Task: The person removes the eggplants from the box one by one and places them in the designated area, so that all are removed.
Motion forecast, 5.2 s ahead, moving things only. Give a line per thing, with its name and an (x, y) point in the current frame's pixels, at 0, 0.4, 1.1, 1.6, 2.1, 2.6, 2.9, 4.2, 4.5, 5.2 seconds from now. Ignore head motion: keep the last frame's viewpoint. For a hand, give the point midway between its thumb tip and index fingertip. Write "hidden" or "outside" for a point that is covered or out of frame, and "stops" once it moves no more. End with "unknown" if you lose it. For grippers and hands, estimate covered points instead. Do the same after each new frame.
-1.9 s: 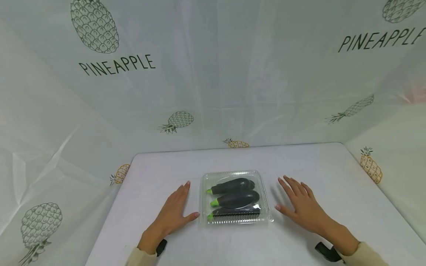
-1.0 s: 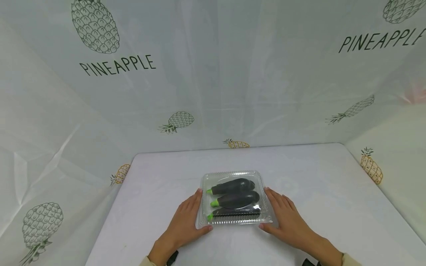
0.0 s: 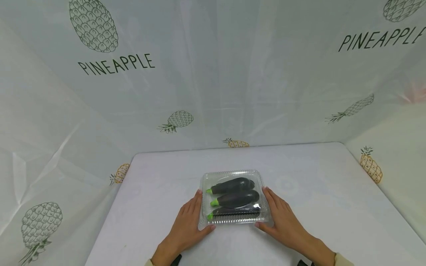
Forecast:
right hand: (261, 209) (260, 208) (259, 208) (260, 208) (261, 206) (261, 206) (261, 206) (266, 205) (266, 205) (269, 202)

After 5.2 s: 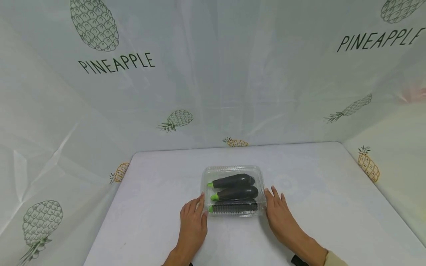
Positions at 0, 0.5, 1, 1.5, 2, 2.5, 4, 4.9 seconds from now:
clear plastic clamshell box: (234, 192) (234, 192) (234, 191) (234, 191) (235, 192) (236, 193) (237, 200) (236, 202)
dark purple eggplant with green stem: (230, 181) (231, 183) (231, 183) (231, 184) (231, 189) (232, 193) (234, 200) (235, 200)
dark purple eggplant with green stem: (236, 194) (237, 194) (237, 194) (236, 195) (238, 201) (238, 206) (241, 213) (241, 213)
dark purple eggplant with green stem: (234, 206) (235, 206) (235, 207) (235, 208) (236, 214) (237, 220) (239, 228) (240, 228)
left hand: (204, 206) (203, 205) (201, 196) (203, 199) (203, 206) (203, 211) (206, 216) (206, 207)
right hand: (268, 201) (269, 199) (271, 186) (271, 174) (270, 164) (266, 164) (262, 176) (248, 196)

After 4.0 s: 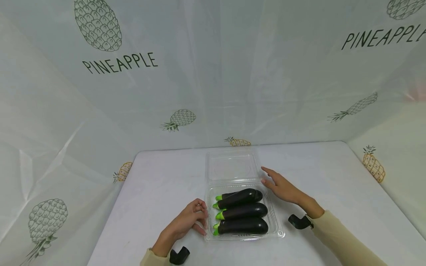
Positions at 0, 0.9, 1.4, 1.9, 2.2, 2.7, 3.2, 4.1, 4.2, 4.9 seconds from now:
dark purple eggplant with green stem: (237, 199) (237, 199) (237, 199) (237, 199) (237, 200) (244, 189) (263, 172) (283, 161) stops
left hand: (209, 215) (209, 206) stops
right hand: (264, 175) (251, 196) (248, 201) (248, 199) (249, 199) (260, 189) (279, 174) (299, 163) stops

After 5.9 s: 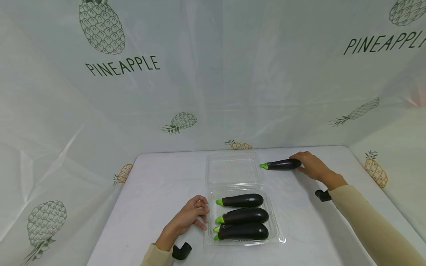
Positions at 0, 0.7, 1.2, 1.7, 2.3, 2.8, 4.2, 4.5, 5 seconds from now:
dark purple eggplant with green stem: (244, 216) (244, 216) (244, 216) (244, 216) (244, 216) (244, 216) (267, 187) (280, 178) (294, 175)
right hand: (298, 165) (293, 170) (275, 187) (262, 205) (258, 217) (258, 219) (283, 189) (296, 182) (310, 178)

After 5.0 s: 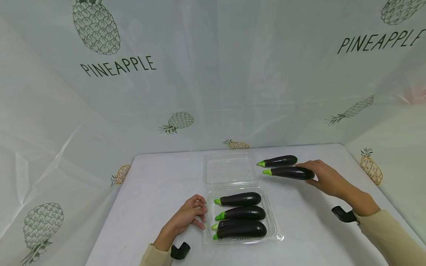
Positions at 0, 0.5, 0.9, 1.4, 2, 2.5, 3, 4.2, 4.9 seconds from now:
dark purple eggplant with green stem: (241, 230) (241, 230) (241, 230) (241, 230) (241, 230) (241, 230) (241, 231) (261, 201) (277, 189)
right hand: (306, 176) (304, 177) (301, 177) (300, 175) (274, 194) (253, 221) (250, 234) (275, 202) (292, 191)

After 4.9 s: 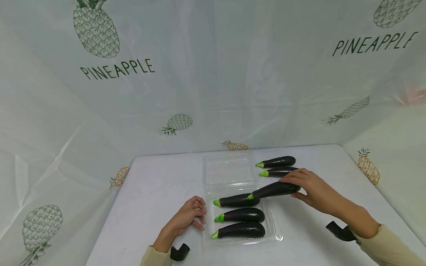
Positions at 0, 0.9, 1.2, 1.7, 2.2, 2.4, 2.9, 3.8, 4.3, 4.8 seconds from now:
dark purple eggplant with green stem: (276, 190) (294, 180) (295, 179) (290, 183) stops
right hand: (290, 192) (309, 183) (310, 183) (305, 185) (303, 186) (303, 187) (303, 185) (281, 194) (266, 210) (257, 224)

